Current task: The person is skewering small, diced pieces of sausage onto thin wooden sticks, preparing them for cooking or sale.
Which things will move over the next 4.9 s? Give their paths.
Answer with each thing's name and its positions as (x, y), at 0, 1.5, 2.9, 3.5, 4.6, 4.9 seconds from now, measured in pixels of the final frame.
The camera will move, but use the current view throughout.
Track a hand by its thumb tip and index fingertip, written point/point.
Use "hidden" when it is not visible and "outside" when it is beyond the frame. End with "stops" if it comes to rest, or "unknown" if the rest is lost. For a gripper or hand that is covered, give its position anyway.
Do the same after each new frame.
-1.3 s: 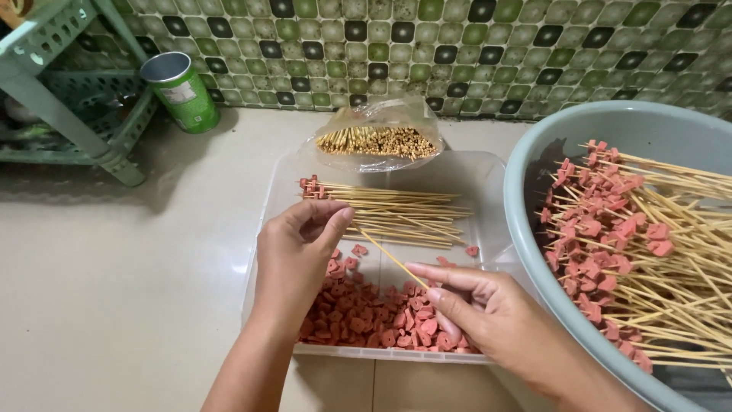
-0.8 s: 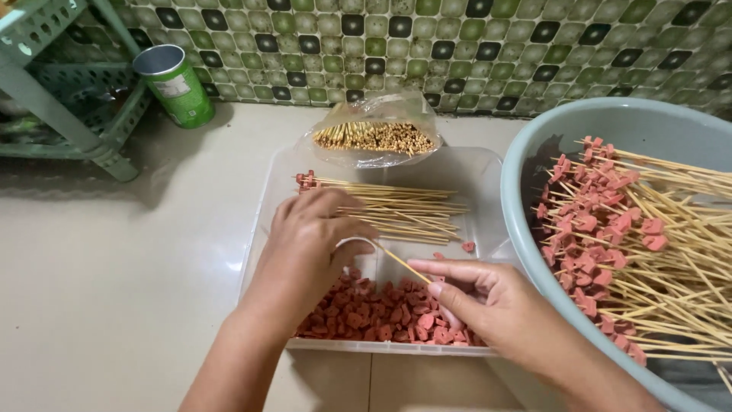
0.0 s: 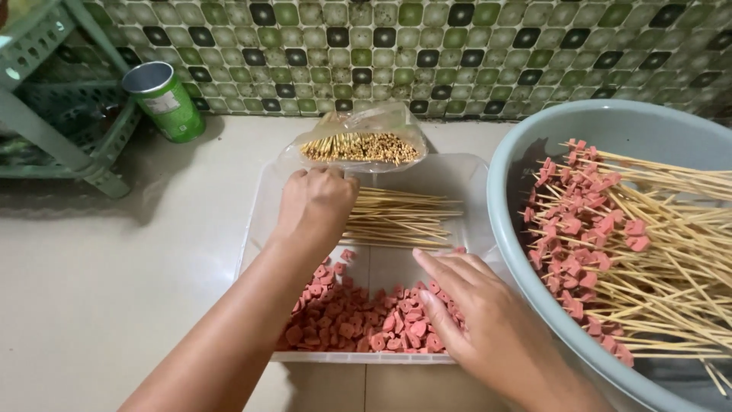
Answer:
left hand: (337, 200)/(340, 195) (394, 173)/(386, 187) (465, 346)/(451, 272) (428, 313)/(435, 305) (442, 312)/(440, 319) (428, 294)/(428, 294)
right hand: (428, 300)/(417, 254) (463, 290)/(429, 249) (454, 280)/(433, 254) stops

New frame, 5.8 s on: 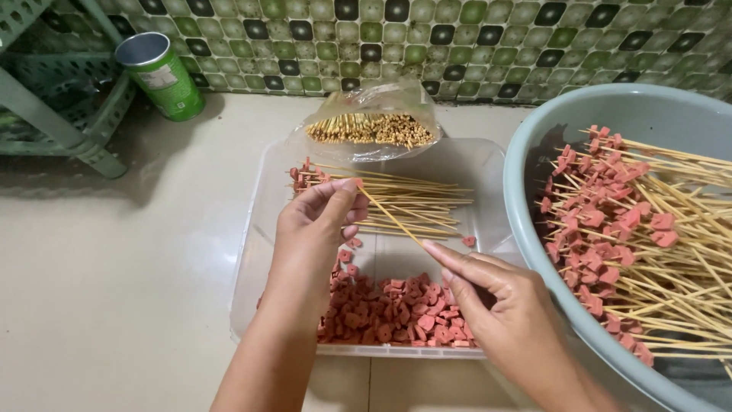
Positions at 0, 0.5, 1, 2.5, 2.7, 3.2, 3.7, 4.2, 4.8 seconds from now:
left hand: (352, 187)/(357, 189) (350, 191)/(353, 187) (365, 199)/(357, 178) (355, 234)/(369, 235) (338, 212)/(335, 224) (344, 175)/(343, 180) (358, 166)/(347, 179) (369, 187)/(353, 202) (348, 148)/(357, 153)
right hand: (450, 285)/(424, 244) (450, 285)/(426, 243) (449, 284)/(426, 244) (451, 296)/(423, 262) (452, 332)/(419, 303) (452, 321)/(421, 295) (449, 323)/(425, 300) (442, 325)/(417, 303) (447, 321)/(420, 294)

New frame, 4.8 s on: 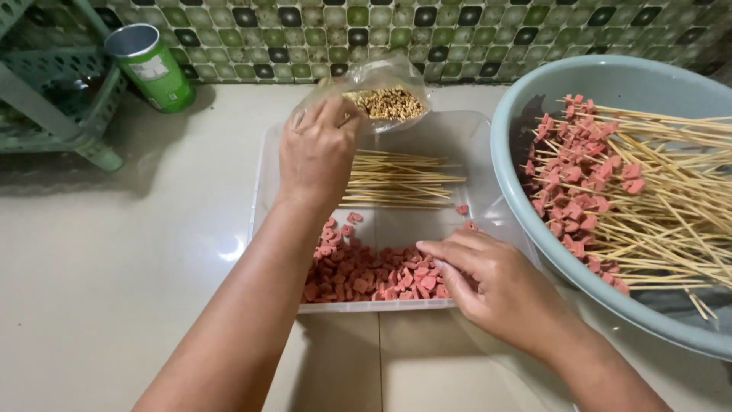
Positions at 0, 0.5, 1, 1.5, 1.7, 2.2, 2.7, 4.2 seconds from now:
thin wooden skewer: hidden hidden hidden hidden (375, 161) (410, 152) (397, 171) (375, 175)
left hand: (348, 123)/(355, 128) (340, 124)/(350, 124) (346, 115)/(350, 99) (374, 120)/(379, 127) (437, 189)/(436, 191) (451, 267)/(444, 251) (385, 295)/(401, 280) (345, 181)/(340, 167)
right hand: (449, 271)/(423, 249) (446, 267)/(423, 245) (439, 264)/(419, 245) (457, 253)/(424, 228) (473, 197)/(454, 185) (432, 212)/(409, 197) (437, 228)/(418, 224) (437, 236)/(415, 199)

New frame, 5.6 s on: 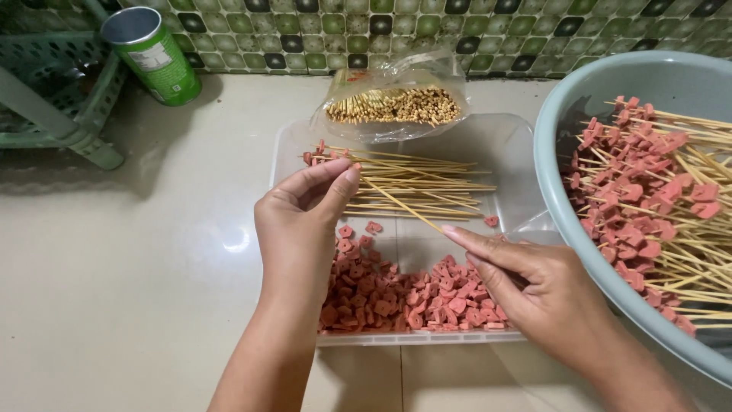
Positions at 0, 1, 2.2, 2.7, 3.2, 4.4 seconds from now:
left hand: (354, 178)/(350, 166) (365, 184)/(364, 168) (349, 176)/(347, 162) (368, 186)/(366, 175) (350, 176)/(352, 189) (404, 96)/(388, 121)
right hand: (482, 271)/(453, 232) (484, 274)/(456, 238) (483, 272)/(454, 234) (484, 272)/(453, 233) (478, 257)/(461, 213) (476, 263)/(463, 233)

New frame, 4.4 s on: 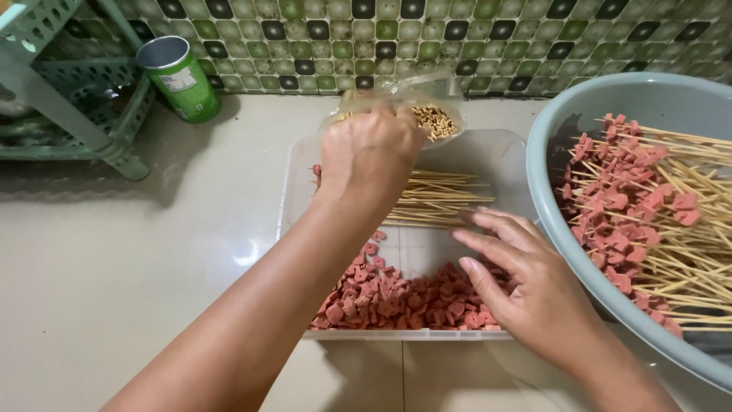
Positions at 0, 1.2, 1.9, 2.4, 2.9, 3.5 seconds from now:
left hand: (403, 114)/(388, 137) (403, 119)/(394, 122) (404, 118)/(399, 118) (428, 152)/(433, 139) (533, 286)/(550, 251) (560, 343)/(549, 294)
right hand: (468, 267)/(456, 239) (466, 271)/(449, 250) (464, 270)/(447, 249) (470, 269)/(451, 250) (517, 260)/(500, 250) (502, 250)/(486, 242)

